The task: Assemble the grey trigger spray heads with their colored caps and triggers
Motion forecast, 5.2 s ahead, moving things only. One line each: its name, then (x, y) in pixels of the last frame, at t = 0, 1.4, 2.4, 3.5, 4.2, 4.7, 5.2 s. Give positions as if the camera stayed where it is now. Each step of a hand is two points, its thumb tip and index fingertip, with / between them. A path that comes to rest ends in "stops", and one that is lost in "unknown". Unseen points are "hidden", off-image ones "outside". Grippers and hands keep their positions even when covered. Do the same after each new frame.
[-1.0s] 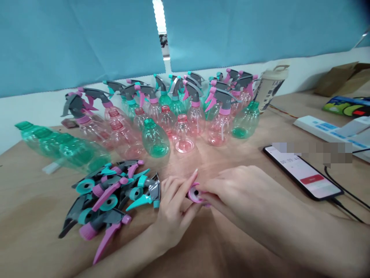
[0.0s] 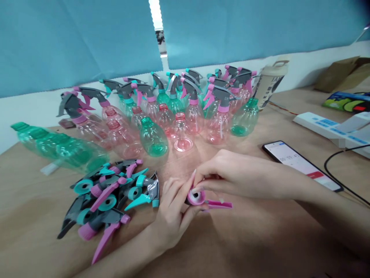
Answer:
grey spray head with pink cap and trigger: (197, 198) (200, 201) (198, 198) (199, 197) (200, 190) stops
white ring gasket: (196, 195) (198, 198) (198, 196) hidden (199, 183) (197, 186) (195, 187)
left hand: (203, 206)/(198, 176) (201, 203)/(202, 187) (198, 199)/(199, 191) (203, 196)/(200, 192) (204, 195)/(201, 184) (202, 194)/(192, 170) (202, 194)/(196, 181)
right hand: (202, 187)/(197, 200) (209, 190)/(212, 201) (205, 192)/(205, 198) (202, 193)/(206, 199) (208, 177)/(215, 183) (198, 186)/(195, 190) (203, 183)/(211, 190)

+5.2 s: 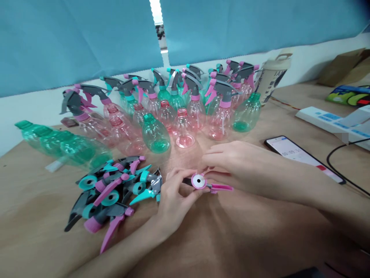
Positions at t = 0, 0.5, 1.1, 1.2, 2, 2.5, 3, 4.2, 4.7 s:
left hand: (205, 188)/(198, 176) (208, 190)/(201, 177) (206, 190)/(202, 179) (205, 190)/(202, 181) (205, 192)/(204, 185) (202, 189)/(202, 187) (204, 189)/(205, 189) (198, 187)/(200, 179) (199, 189)/(203, 180)
right hand: (207, 176)/(214, 183) (207, 180)/(206, 184) (206, 182)/(206, 186) (205, 182)/(205, 187) (204, 186)/(211, 189) (204, 185)/(210, 187) (205, 183)/(210, 190) (201, 194)/(193, 174) (200, 193)/(195, 176)

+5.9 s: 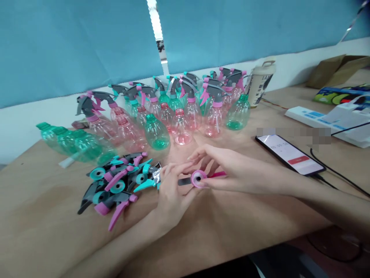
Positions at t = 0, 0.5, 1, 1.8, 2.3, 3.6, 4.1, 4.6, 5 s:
grey spray head with pink cap and trigger: (199, 179) (218, 164) (234, 150) (236, 147) stops
grey spray head with teal cap and trigger: (150, 176) (150, 176) (150, 176) (180, 182) (189, 190) (180, 187) (176, 185) (173, 182) (172, 182)
white ring gasket: (198, 178) (218, 164) (234, 151) stops
white ring gasket: hidden hidden hidden (179, 179) (186, 184) (176, 182) hidden hidden hidden
left hand: (203, 183)/(195, 168) (195, 197)/(188, 180) unknown
right hand: (202, 188)/(191, 170) (218, 171)/(214, 166) (231, 163)/(229, 157) (186, 203)/(172, 180) (192, 199)/(196, 197) (179, 183)/(177, 176) (178, 177)/(178, 176) stops

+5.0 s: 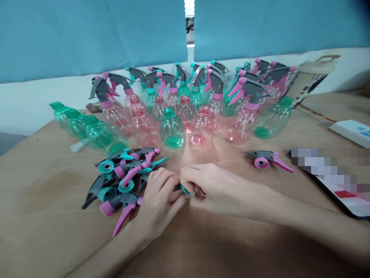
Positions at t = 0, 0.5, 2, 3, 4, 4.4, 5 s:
left hand: (183, 187)/(183, 190) (190, 190)/(189, 185) (189, 193)/(190, 185) (189, 193)/(186, 187) (190, 194)/(189, 191) (193, 195)/(191, 190) (195, 195)/(189, 187)
right hand: (198, 194)/(200, 194) (196, 192)/(195, 188) (191, 195)/(192, 178) (186, 197)/(177, 179) (188, 196)/(187, 179) (191, 195)/(186, 178) (187, 194)/(181, 176)

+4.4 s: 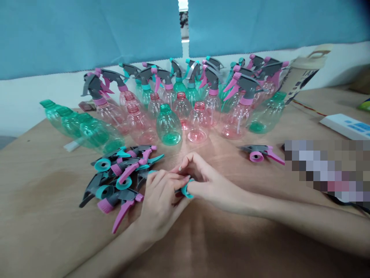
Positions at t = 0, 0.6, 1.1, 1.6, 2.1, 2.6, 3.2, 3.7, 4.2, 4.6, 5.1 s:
grey spray head with teal cap and trigger: (187, 188) (183, 184) (190, 189) (193, 193) (193, 186) (179, 171) (178, 172) (186, 180) (187, 182) stops
white ring gasket: hidden (185, 183) (190, 188) hidden hidden hidden (199, 145) (188, 179) (189, 181) stops
left hand: (190, 189)/(188, 185) (192, 189)/(186, 181) (190, 192)/(191, 184) (193, 194)/(195, 193) (191, 189)/(191, 185) (178, 178)/(179, 176) (183, 176)/(178, 169) (195, 187)/(187, 174) (195, 190)/(187, 177) (197, 189)/(188, 175) (192, 187)/(190, 177)
right hand: (188, 189)/(183, 173) (184, 188)/(178, 171) (191, 198)/(172, 177) (195, 202)/(169, 179) (190, 190)/(175, 174) (186, 179)/(186, 181) (205, 145)/(204, 150) (196, 171)/(196, 172) (196, 181)/(191, 182) (200, 180)/(191, 179) (203, 186)/(182, 172)

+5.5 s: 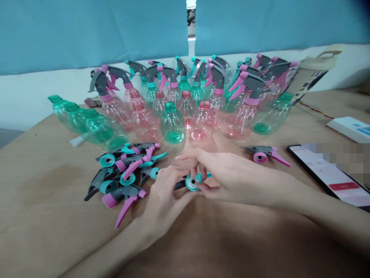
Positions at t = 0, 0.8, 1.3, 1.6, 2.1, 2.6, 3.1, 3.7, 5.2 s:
grey spray head with teal cap and trigger: (191, 183) (191, 185) (189, 183) (190, 185) (251, 182) (276, 176) stops
grey spray head with teal cap and trigger: (150, 167) (150, 167) (150, 167) (150, 167) (150, 167) (150, 167) (148, 175) (180, 179) (197, 180)
white ring gasket: (193, 182) (194, 184) (191, 182) (215, 184) (252, 188) (286, 179) hidden hidden hidden
left hand: (197, 187)/(194, 177) (199, 190)/(194, 180) (199, 190)/(190, 178) (200, 189)/(194, 179) (246, 191)/(258, 181) (265, 184)/(270, 171) (152, 181)/(157, 174) (184, 186)/(184, 173) (191, 182)/(195, 178)
right hand: (205, 184)/(185, 168) (202, 188)/(181, 169) (201, 181)/(188, 165) (197, 183)/(184, 165) (263, 145)/(249, 130) (270, 151)/(267, 143) (216, 185)/(210, 178) (213, 184)/(204, 174) (205, 185)/(192, 171)

